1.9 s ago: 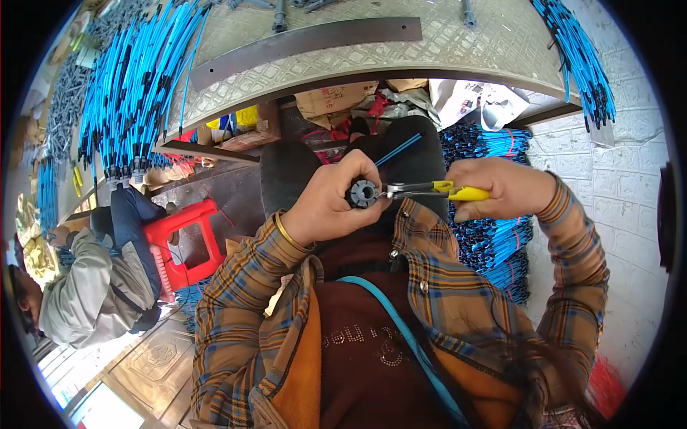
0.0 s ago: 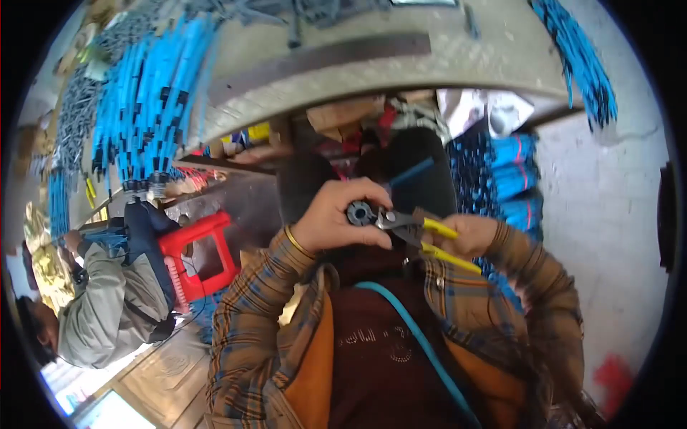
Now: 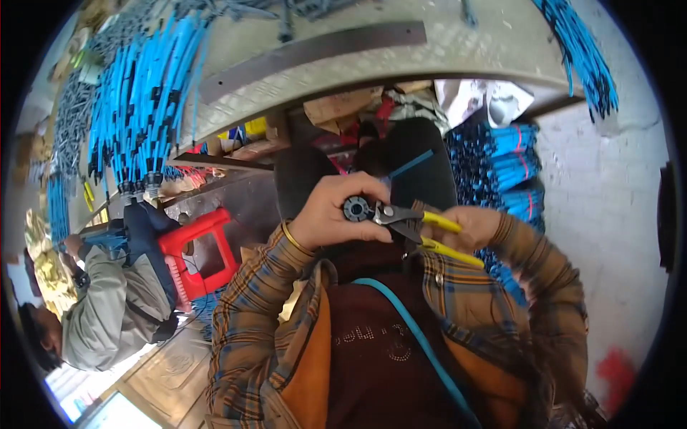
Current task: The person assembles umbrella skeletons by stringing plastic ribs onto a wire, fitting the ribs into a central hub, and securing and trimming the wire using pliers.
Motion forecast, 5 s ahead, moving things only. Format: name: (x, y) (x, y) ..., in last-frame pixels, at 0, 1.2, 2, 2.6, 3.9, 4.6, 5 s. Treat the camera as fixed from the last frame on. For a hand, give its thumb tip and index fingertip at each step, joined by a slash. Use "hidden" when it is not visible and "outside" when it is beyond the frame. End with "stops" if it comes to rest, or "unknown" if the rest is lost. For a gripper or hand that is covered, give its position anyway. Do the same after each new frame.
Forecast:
yellow-handled pliers: (424, 230) (430, 225) (434, 223) (433, 218) (364, 182) (421, 109) (402, 183)
blue umbrella rib bundle with gray hub: (357, 210) (367, 206) (367, 208) (362, 202) (338, 205) (325, 177) (333, 191)
left hand: (380, 249)/(385, 200) (397, 240)/(398, 202) (400, 238)/(398, 206) (397, 226)/(398, 202) (349, 207)/(342, 163) (347, 173)/(335, 161) (358, 192)/(353, 159)
right hand: (454, 254)/(423, 244) (451, 237)/(452, 245) (457, 233)/(444, 241) (448, 234)/(445, 240) (359, 200)/(361, 186) (440, 134)/(421, 125) (423, 211)/(402, 194)

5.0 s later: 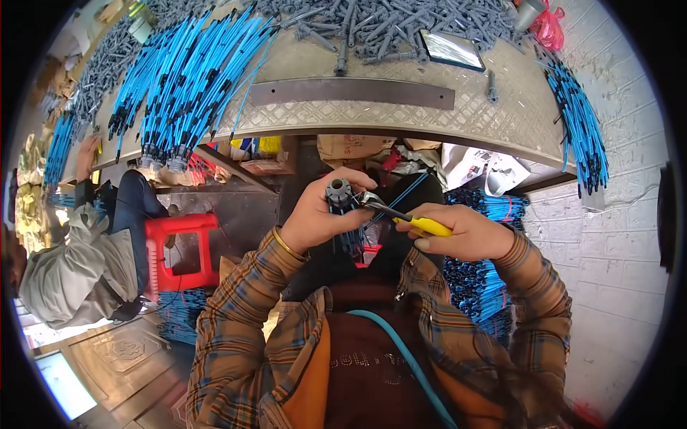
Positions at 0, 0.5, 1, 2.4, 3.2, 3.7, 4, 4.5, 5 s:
yellow-handled pliers: (408, 218) (408, 215) (387, 229) (427, 259) (424, 236) (405, 261) (415, 222) (419, 251) (431, 248)
blue umbrella rib bundle with gray hub: (345, 212) (349, 212) (342, 216) (376, 225) (361, 211) (364, 215) (364, 213) (366, 218) (366, 221)
left hand: (367, 218)/(370, 187) (368, 222)/(371, 197) (367, 220)/(366, 202) (392, 252)/(402, 222) (380, 236)/(391, 196) (378, 248)/(387, 212) (383, 237)/(389, 198) (385, 259)/(395, 219) (387, 257)/(398, 225)
right hand: (422, 245)/(406, 228) (423, 242)/(413, 231) (388, 245)/(385, 240) (428, 269)/(416, 256) (444, 264)/(416, 238) (420, 276)/(394, 272) (425, 271)/(415, 242) (436, 260)/(422, 275) (443, 256)/(436, 273)

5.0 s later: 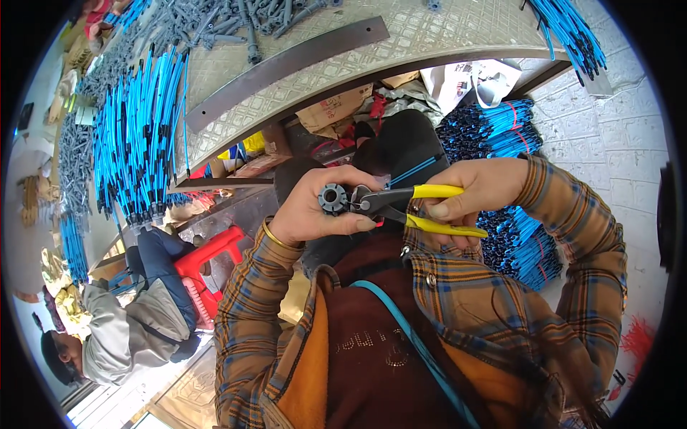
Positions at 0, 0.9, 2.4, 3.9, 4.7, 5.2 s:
yellow-handled pliers: (411, 207) (382, 167) (497, 22) stops
blue umbrella rib bundle with gray hub: (335, 201) (331, 198) (359, 217) (340, 246) (356, 234) (357, 244)
gray plastic tube with notched hub: (252, 42) (252, 42) (252, 42) (252, 42) (248, 46) (289, 139)
left hand: (368, 231)/(374, 190) (328, 202)/(331, 156) (269, 189)/(292, 183) (326, 226)/(337, 229) (240, 50)/(250, 41) (286, 151)/(294, 129)
right hand: (431, 211)/(433, 228) (398, 198)/(404, 182) (354, 247)/(327, 216) (353, 262)/(341, 248) (361, 244)/(335, 235) (367, 252)/(361, 244)

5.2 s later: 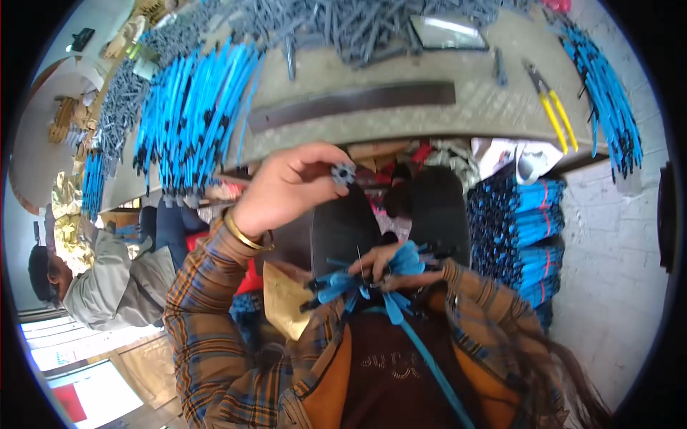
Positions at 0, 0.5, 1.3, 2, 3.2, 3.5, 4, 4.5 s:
blue umbrella rib bundle with gray hub: (370, 281) (356, 278) (355, 279) (355, 283) (360, 291) (365, 280) (379, 281) (386, 288)
gray plastic tube with notched hub: (342, 174) (353, 256) (350, 273) (353, 274) (353, 284) (359, 273) (362, 293) hidden
left hand: (336, 183)/(348, 165) (352, 262)/(362, 248) (342, 276)/(354, 264) (340, 299)/(349, 265) (356, 293)/(355, 274) (360, 289)/(357, 264) (360, 301)/(362, 278) (363, 303)/(363, 275)
right hand: (377, 290)/(374, 282) (365, 290)/(360, 275) (357, 288)/(354, 269) (358, 289)/(356, 268) (366, 286)/(359, 275) (371, 283)/(369, 267) (375, 281)/(365, 267) (388, 282)/(369, 267)

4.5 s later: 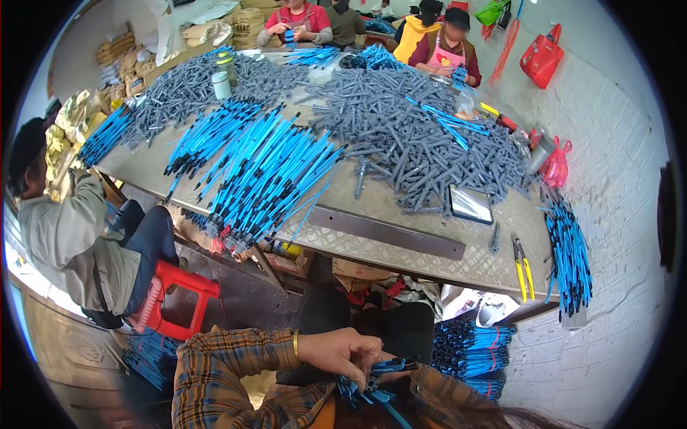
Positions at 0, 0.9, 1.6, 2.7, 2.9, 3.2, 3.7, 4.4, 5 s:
blue umbrella rib bundle with gray hub: (370, 381) (396, 296) (360, 303) (346, 331) (345, 332) (346, 334) (346, 327) (355, 323) (360, 328)
gray plastic tube with notched hub: hidden hidden (355, 305) (347, 326) (347, 326) (347, 330) (344, 323) (349, 323) (352, 325)
left hand: (361, 385)/(367, 364) (367, 332)/(366, 292) (359, 317)/(353, 290) (342, 337)/(353, 316) (344, 340)/(352, 319) (349, 344)/(355, 323) (355, 333)/(355, 321) (358, 335)/(355, 322) (366, 334)/(365, 324)
right hand: (364, 380)/(350, 365) (384, 312)/(376, 308) (353, 312)/(350, 304) (356, 339)/(348, 325) (349, 344)/(346, 335) (349, 341)/(348, 336) (354, 336)/(353, 327) (367, 337)/(362, 321) (389, 334)/(390, 328)

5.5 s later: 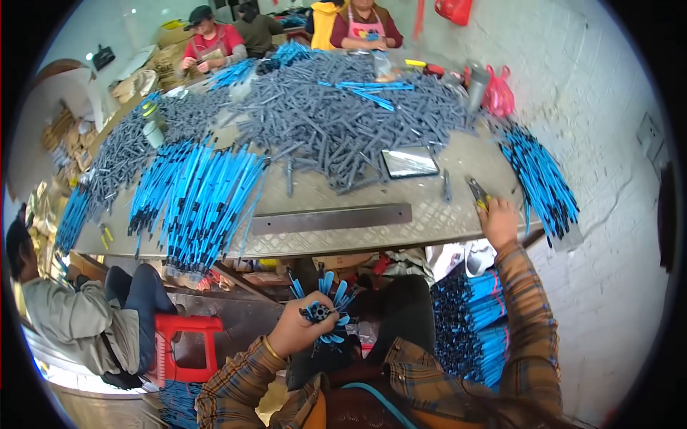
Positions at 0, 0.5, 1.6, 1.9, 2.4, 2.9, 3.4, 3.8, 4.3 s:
yellow-handled pliers: (482, 201) (397, 287) (366, 294) (367, 300) (382, 335) (378, 335) (372, 334) (375, 337) (368, 337)
left hand: (335, 316)/(331, 310) (340, 314)/(337, 296) (338, 325)/(336, 301) (337, 326)/(332, 300) (342, 338)/(340, 310) stops
right hand: (482, 208)/(491, 201) (414, 294)/(407, 281) (386, 289)/(374, 283) (390, 300)/(378, 293) (394, 353)/(382, 348) (399, 349)/(379, 342) (396, 354)/(372, 344) (398, 345)/(374, 340) (382, 348)/(370, 338)

